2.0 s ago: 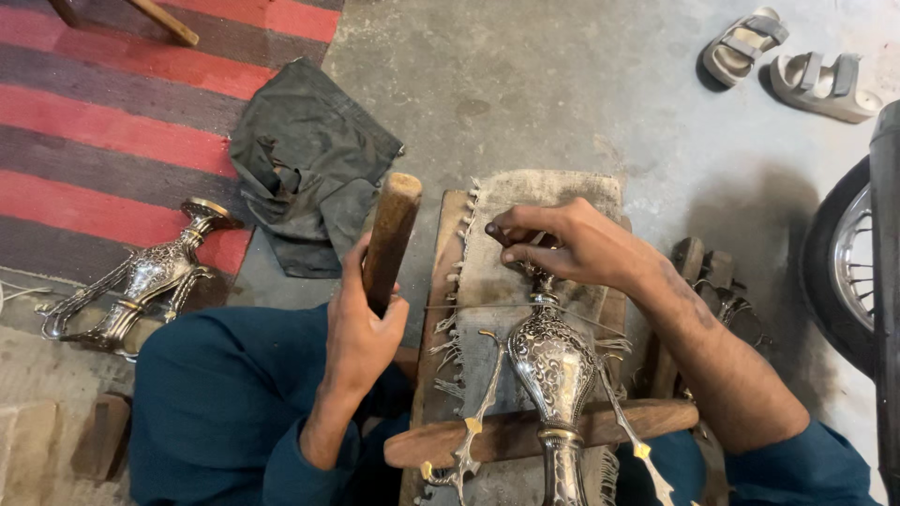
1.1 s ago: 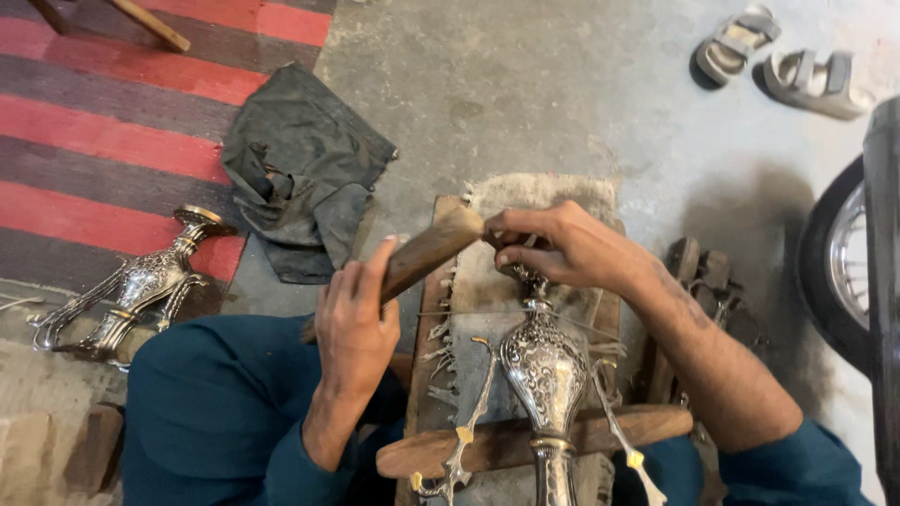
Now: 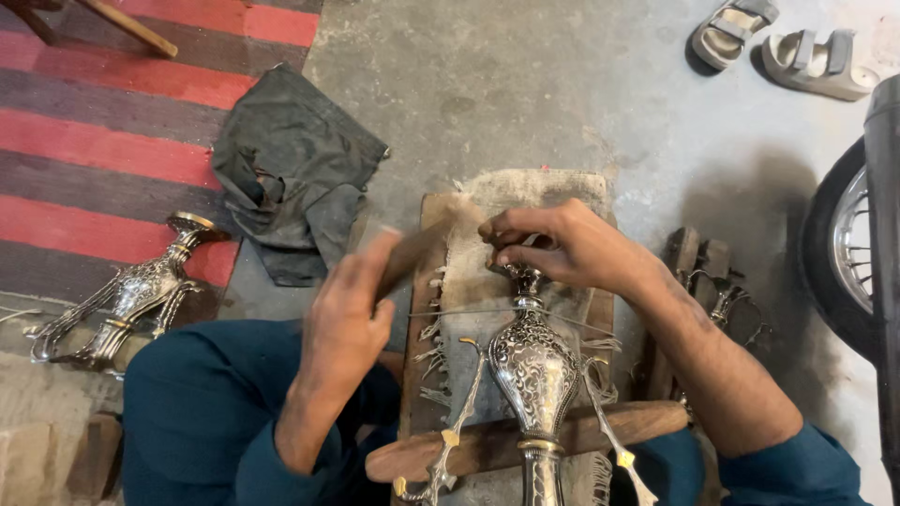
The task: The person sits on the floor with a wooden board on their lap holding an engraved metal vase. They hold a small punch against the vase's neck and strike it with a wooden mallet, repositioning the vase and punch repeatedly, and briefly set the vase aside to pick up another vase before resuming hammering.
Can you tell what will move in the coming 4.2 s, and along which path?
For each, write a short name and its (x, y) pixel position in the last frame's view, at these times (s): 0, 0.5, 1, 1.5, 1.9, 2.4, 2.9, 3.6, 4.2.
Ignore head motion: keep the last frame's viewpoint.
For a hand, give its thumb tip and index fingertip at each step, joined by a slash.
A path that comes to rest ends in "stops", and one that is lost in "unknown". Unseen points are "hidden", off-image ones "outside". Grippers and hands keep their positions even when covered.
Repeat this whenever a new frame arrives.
wooden mallet stick: (397, 264) (358, 233) (366, 237) (402, 259) (402, 259) (371, 250) (372, 251) (390, 265) (397, 237)
left hand: (385, 303)/(386, 236) (374, 289)/(338, 220) (382, 294)/(344, 220) (373, 292)/(384, 226) (376, 291)/(388, 226) (382, 285)/(349, 215) (371, 294)/(358, 226) (364, 297)/(382, 229) (382, 278)/(377, 206)

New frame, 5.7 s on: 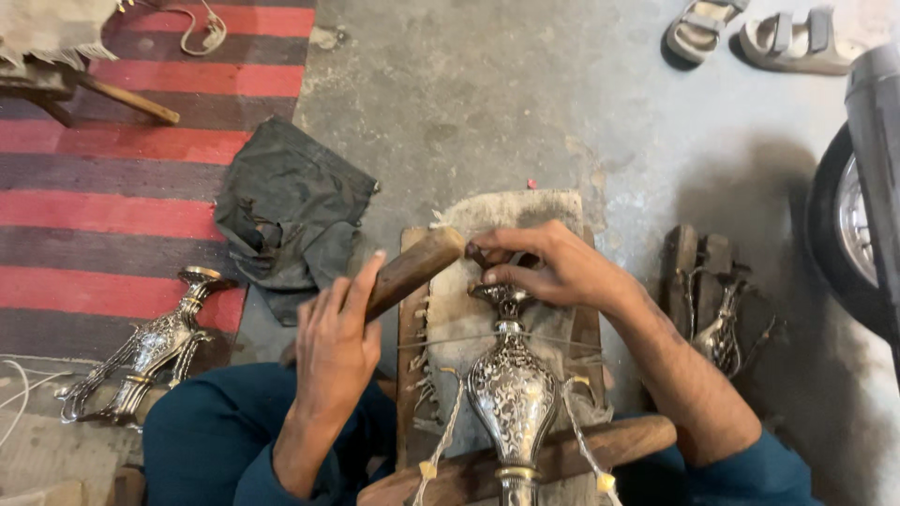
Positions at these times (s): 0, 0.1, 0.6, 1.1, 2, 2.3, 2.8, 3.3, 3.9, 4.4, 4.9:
wooden mallet stick: (391, 284) (381, 282) (382, 258) (381, 265) (393, 267) (382, 256) (391, 262) (317, 292) (398, 269) (379, 252) (402, 255)
small metal punch: (480, 259) (485, 252) (493, 264) (490, 253) (492, 261) (487, 257) (488, 260) (504, 258) stops
left hand: (366, 320)/(374, 254) (364, 325)/(361, 263) (373, 315)/(359, 247) (367, 312)/(363, 244) (359, 295)/(379, 237) (366, 290)/(362, 228) (366, 297)/(372, 235) (377, 337)/(354, 282) (370, 312)/(381, 243) (373, 309)/(360, 233) (374, 289)/(381, 221)
right hand: (489, 279)/(470, 243) (495, 277)/(480, 237) (503, 282)/(487, 245) (495, 276)/(488, 237) (495, 279)/(481, 242) (493, 280)/(478, 244) (495, 281)/(477, 244) (508, 281)/(495, 245) (503, 286)/(485, 253) (503, 279)/(497, 245) (503, 280)/(495, 244)

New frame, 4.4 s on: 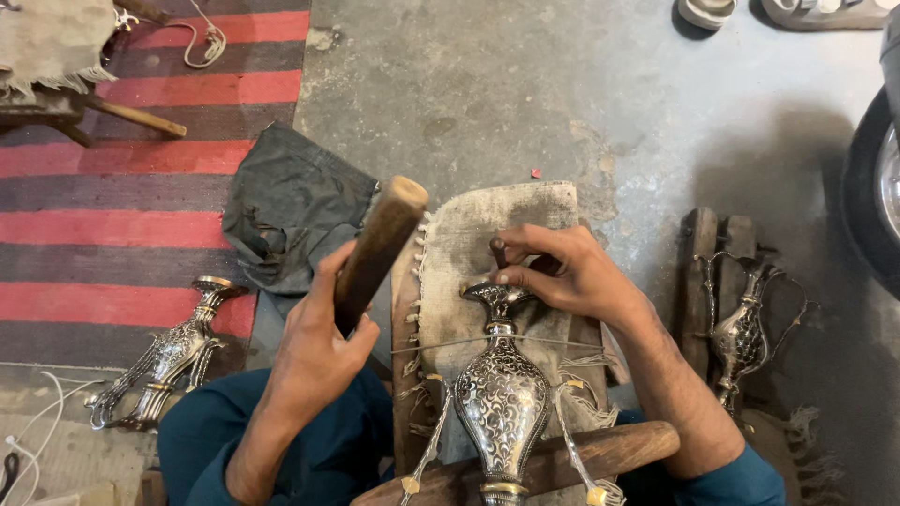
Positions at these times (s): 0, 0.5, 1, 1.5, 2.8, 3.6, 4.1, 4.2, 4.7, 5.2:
wooden mallet stick: (373, 256) (392, 259) (404, 266) (395, 268) (382, 252) (410, 257) (401, 264) (403, 259) (407, 235) (397, 259)
left hand: (370, 313)/(351, 238) (368, 293)/(366, 226) (358, 301)/(381, 241) (354, 294)/(376, 230) (351, 287)/(387, 231) (369, 289)/(390, 212) (358, 276)/(398, 224) (364, 281)/(395, 218) (380, 288)/(385, 208) (360, 273)/(398, 216)

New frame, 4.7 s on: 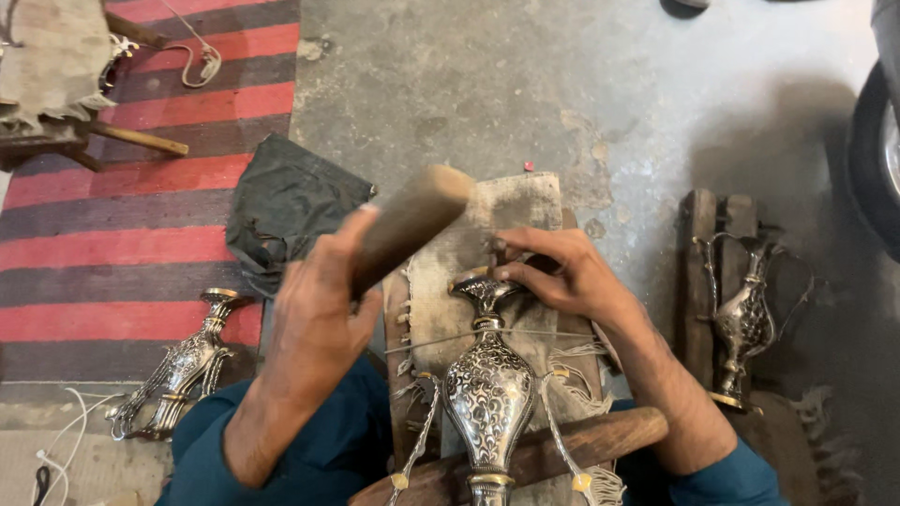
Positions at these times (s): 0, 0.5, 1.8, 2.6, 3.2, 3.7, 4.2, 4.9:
wooden mallet stick: (394, 236) (387, 260) (403, 250) (398, 261) (407, 248) (385, 261) (379, 267) (382, 307)
small metal punch: (501, 256) (499, 258) (518, 256) (513, 272) (518, 262) (518, 262) (518, 263) (507, 252)
left hand: (372, 290)/(368, 210) (353, 276)/(385, 218) (365, 288)/(392, 210) (372, 267)/(416, 210) (390, 285)/(401, 206) (365, 259)/(408, 208) (356, 281)/(389, 226) (366, 364)/(361, 294)
right hand: (507, 271)/(494, 242) (504, 271)/(487, 247) (516, 272)/(512, 238) (520, 276)/(515, 247) (518, 276)/(512, 251) (514, 277)/(509, 258) (520, 274)/(510, 251) (510, 276)/(501, 237)

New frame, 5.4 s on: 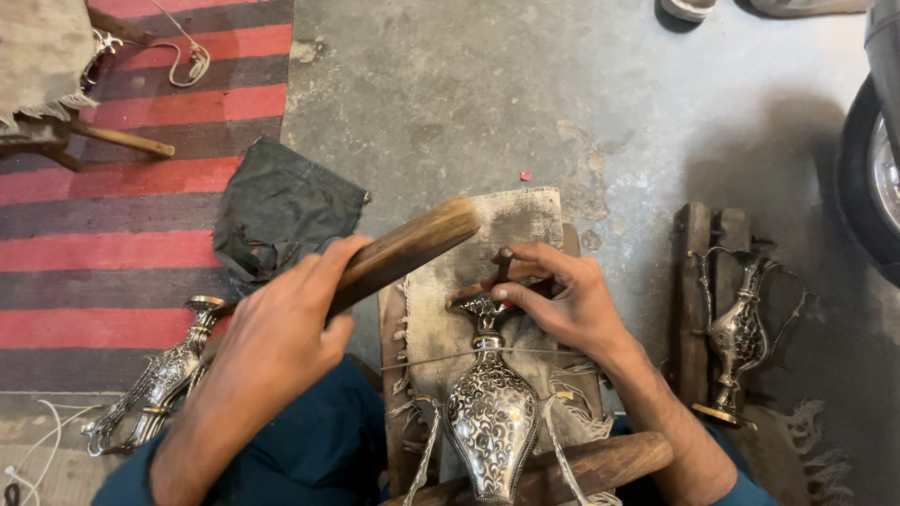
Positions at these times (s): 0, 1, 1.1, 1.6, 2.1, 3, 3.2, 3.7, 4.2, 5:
wooden mallet stick: (360, 278) (386, 261) (391, 253) (384, 269) (391, 268) (376, 278) (371, 279) (333, 298) (359, 440) hidden
small metal punch: (503, 268) (496, 276) (497, 273) (495, 279) (493, 280) (482, 291) (483, 290) (537, 251) (658, 272) (638, 405)
left hand: (344, 317)/(359, 239) (359, 282)/(406, 216) (365, 280)/(405, 206) (358, 285)/(399, 225) (364, 292)/(390, 222) (345, 301)/(383, 236) (337, 298)/(383, 238) (314, 344)/(315, 274) (360, 465)/(381, 440) outside/(420, 445)
right hand: (503, 291)/(507, 250) (498, 296)/(496, 260) (497, 295)/(497, 257) (496, 295)/(497, 272) (499, 295)/(489, 270) (492, 300)/(482, 285) (491, 300)/(479, 280) (531, 270)/(532, 243) (640, 283)/(651, 266) (622, 400)/(593, 372)

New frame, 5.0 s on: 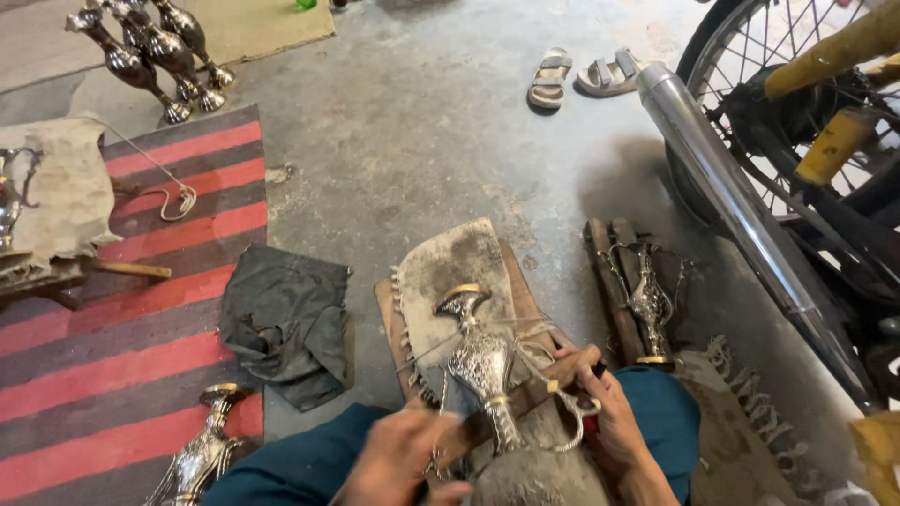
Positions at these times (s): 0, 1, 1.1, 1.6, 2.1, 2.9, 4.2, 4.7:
wooden mallet stick: hidden (407, 430) (404, 437) (379, 402) (353, 366) (387, 273) (388, 265) (367, 275)
small metal punch: (596, 368) (525, 288) (500, 279) (485, 290) (478, 297) (475, 297) stops
left hand: (459, 479)/(440, 422) (401, 417)/(392, 400) (379, 415)/(368, 402) (377, 423)/(356, 409) (371, 404)/(342, 360) (380, 299)/(405, 235) (377, 297)/(399, 230) (355, 284)/(395, 244)
right hand: (583, 366)/(559, 356) (535, 281)/(526, 271) (507, 277)/(499, 267) (484, 302)/(479, 281) (477, 310)/(475, 284) (473, 310)/(472, 285) stops

